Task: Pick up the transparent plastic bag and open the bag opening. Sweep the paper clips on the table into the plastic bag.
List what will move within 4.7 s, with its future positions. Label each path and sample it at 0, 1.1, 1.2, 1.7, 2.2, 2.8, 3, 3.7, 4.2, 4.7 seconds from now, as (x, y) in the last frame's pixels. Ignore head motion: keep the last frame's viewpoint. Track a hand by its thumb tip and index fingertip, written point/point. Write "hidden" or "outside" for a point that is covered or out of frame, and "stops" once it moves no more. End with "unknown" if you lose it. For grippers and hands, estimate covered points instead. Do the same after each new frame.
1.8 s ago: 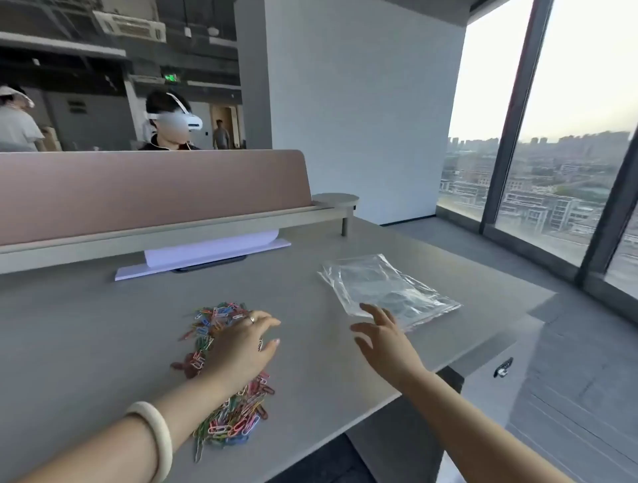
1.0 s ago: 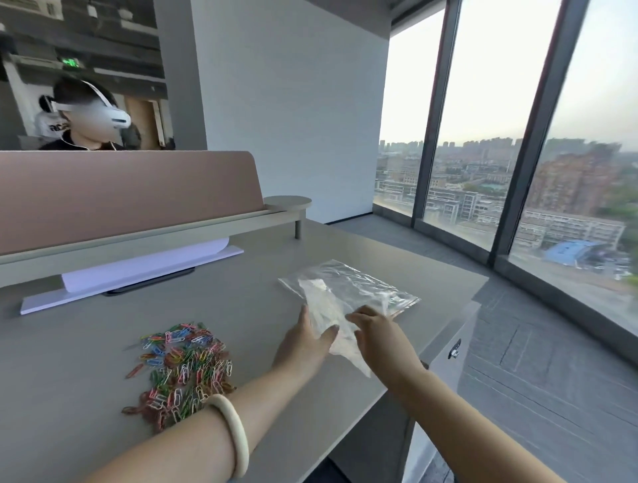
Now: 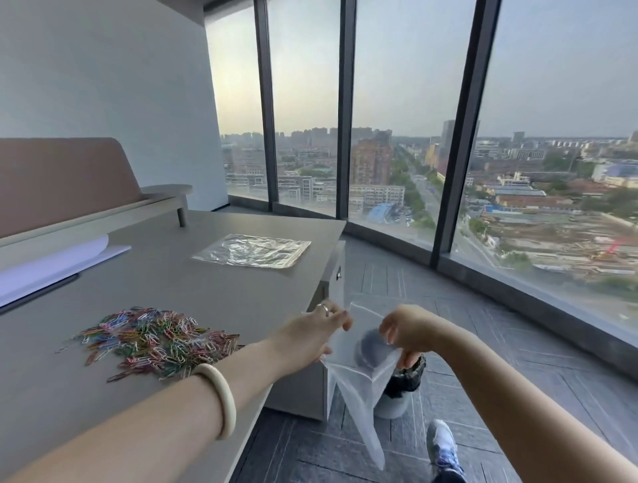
transparent zip plastic bag: (361, 378) (314, 416) (310, 417) (305, 420) (313, 415) (320, 407) (315, 404) (322, 400) (321, 401) (316, 401)
pile of colorful paper clips: (155, 344) (161, 345) (161, 345) (159, 344) (160, 342) (173, 341) (170, 344) (167, 339) (154, 337) (159, 337)
left hand: (330, 340)/(344, 327) (241, 355)/(242, 317) (232, 390)/(246, 325) (253, 359)/(257, 340) (279, 356)/(283, 349) (253, 364)/(263, 328) (237, 387)/(252, 330) (273, 363)/(278, 334) (280, 347)/(286, 327) (257, 350)/(264, 333)
right hand: (403, 341)/(383, 329) (337, 381)/(308, 346) (333, 379)/(301, 346) (324, 361)/(295, 335) (334, 352)/(306, 328) (342, 345)/(311, 318) (337, 345)/(308, 316) (328, 337)/(309, 316) (332, 339)/(311, 318) (334, 338)/(311, 319)

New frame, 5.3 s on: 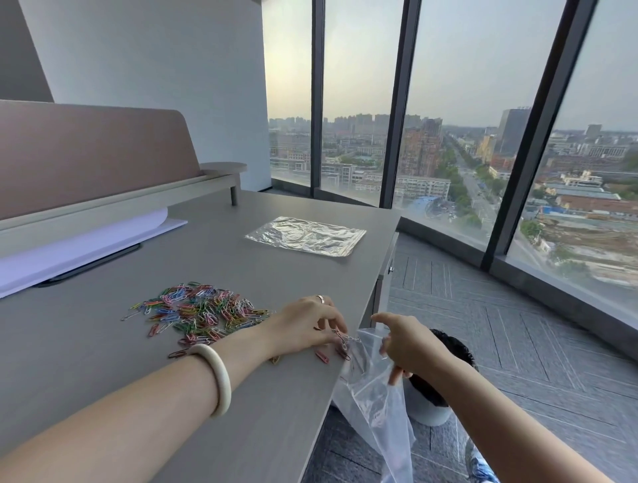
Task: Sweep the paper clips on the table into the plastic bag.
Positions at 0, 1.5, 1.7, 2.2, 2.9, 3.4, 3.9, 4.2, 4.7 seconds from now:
transparent zip plastic bag: (377, 403) (369, 411) (367, 408) (374, 404) (363, 404) stops
left hand: (342, 339)/(347, 331) (295, 358)/(301, 313) (319, 346)/(325, 320) (332, 343)/(340, 328) (335, 328)/(342, 315) (325, 344)/(334, 318) (326, 315)/(333, 293) (327, 352)/(319, 313) (355, 343)/(364, 317)
right hand: (393, 335)/(369, 312) (390, 341)/(369, 319) (388, 342)/(367, 319) (393, 344)/(374, 348) (403, 355)/(374, 322) (405, 351)/(373, 322) (403, 346)/(376, 316) (400, 346)/(373, 318) (400, 342)/(368, 321)

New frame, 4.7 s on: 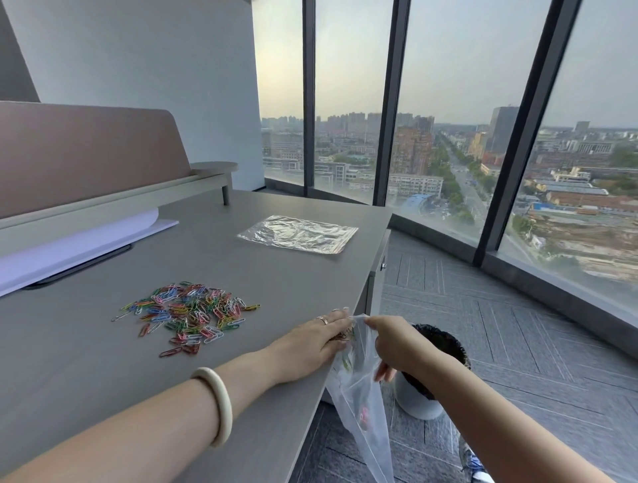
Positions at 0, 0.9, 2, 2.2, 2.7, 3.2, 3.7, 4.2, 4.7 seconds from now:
transparent zip plastic bag: (359, 396) (360, 397) (358, 398) (357, 399) (358, 395) (355, 396) (353, 389) (353, 400) (352, 407)
pile of colorful paper clips: (191, 315) (193, 314) (229, 318) (233, 319) (239, 322) (259, 336) (255, 340) (269, 333) (270, 335)
left hand: (346, 338)/(355, 312) (344, 338)/(357, 317) (250, 306)/(256, 290) (236, 276)/(224, 266) (264, 278)/(261, 273) (293, 305)/(302, 304) (250, 273)/(239, 261) (278, 326)/(289, 307) (245, 362)/(231, 303)
right hand: (390, 336)/(359, 316) (391, 333)/(364, 311) (388, 338)/(366, 310) (386, 340)/(365, 312) (392, 336)/(363, 308) (389, 338)/(361, 310) (381, 352)/(358, 315) (377, 353)/(360, 316) (389, 345)/(361, 317)

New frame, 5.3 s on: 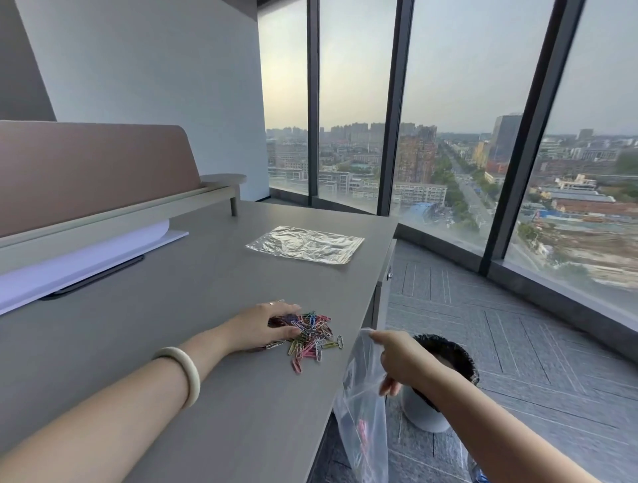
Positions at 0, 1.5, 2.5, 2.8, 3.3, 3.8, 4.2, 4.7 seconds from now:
transparent zip plastic bag: (362, 408) (370, 401) (366, 400) (366, 397) stops
left hand: (306, 329)/(306, 305) (342, 346)/(344, 326) (338, 343)/(341, 315) (340, 331)/(351, 308) (351, 351)/(357, 322) (343, 331)/(341, 303) (340, 321)/(349, 303) (341, 341)/(345, 316)
right hand: (397, 356)/(370, 324) (408, 344)/(379, 316) (403, 342)/(375, 318) (392, 351)/(377, 321) (393, 346)/(380, 317) (398, 338)/(377, 313) (401, 336)/(380, 314) (397, 339)/(375, 320)

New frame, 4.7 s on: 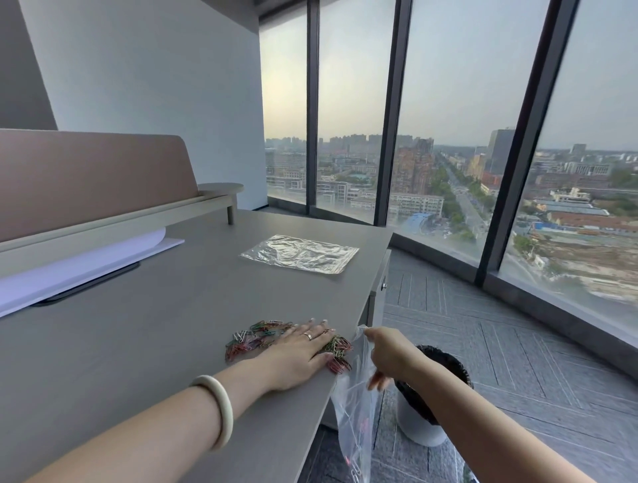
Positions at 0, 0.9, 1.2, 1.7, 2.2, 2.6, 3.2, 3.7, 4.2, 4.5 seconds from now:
pile of colorful paper clips: (289, 345) (308, 340) (308, 340) (327, 342) (335, 348) (323, 347) (347, 347) (360, 456) (361, 453) (364, 463)
left hand: (332, 351)/(337, 326) (326, 344)/(314, 319) (288, 308)/(283, 290) (333, 330)/(324, 313) (347, 355)/(354, 338) (330, 349)/(332, 310) (347, 350)/(352, 340) (323, 378)/(310, 329) (341, 343)/(339, 310) (313, 383)/(314, 338)

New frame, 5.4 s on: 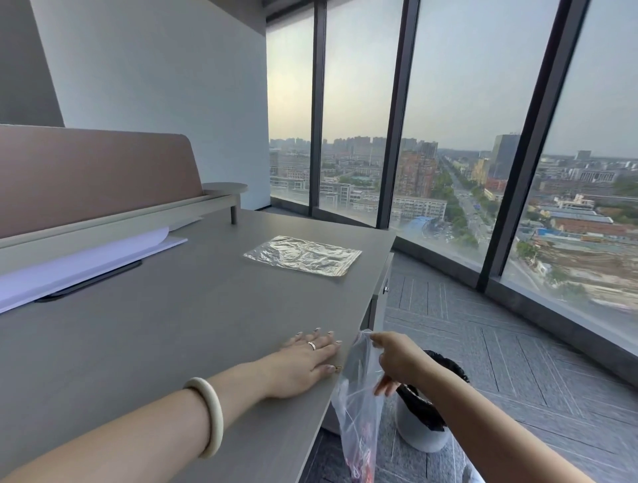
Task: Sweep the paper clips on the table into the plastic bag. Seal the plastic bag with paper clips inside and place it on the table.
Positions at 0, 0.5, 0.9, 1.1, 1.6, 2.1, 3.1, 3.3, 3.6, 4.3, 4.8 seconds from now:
transparent zip plastic bag: (358, 410) (363, 404) (389, 397) (418, 389) (403, 254) (259, 256) (260, 252) (258, 254) (258, 251) (256, 250) (263, 254)
pile of colorful paper clips: (363, 464) (366, 448) (384, 442) (410, 443) (406, 323) (258, 315) (255, 310) (253, 310) (252, 308) (252, 309) (257, 311)
left hand: (333, 364)/(340, 338) (361, 359)/(361, 346) (382, 378)/(368, 377) (400, 341)/(391, 345) (350, 173)/(346, 180) (195, 192)/(200, 181) (204, 177)/(204, 173) (203, 180)/(205, 175) (206, 178)/(208, 173) (219, 170)/(219, 176) (232, 174)/(231, 178)
right hand: (394, 354)/(373, 326) (401, 351)/(378, 330) (427, 338)/(407, 316) (466, 332)/(449, 334) (442, 159)/(462, 179) (307, 189)/(308, 167) (219, 181)/(222, 173) (220, 179)/(223, 179) (218, 177)/(225, 176) (246, 167)/(243, 173) (278, 170)/(276, 177)

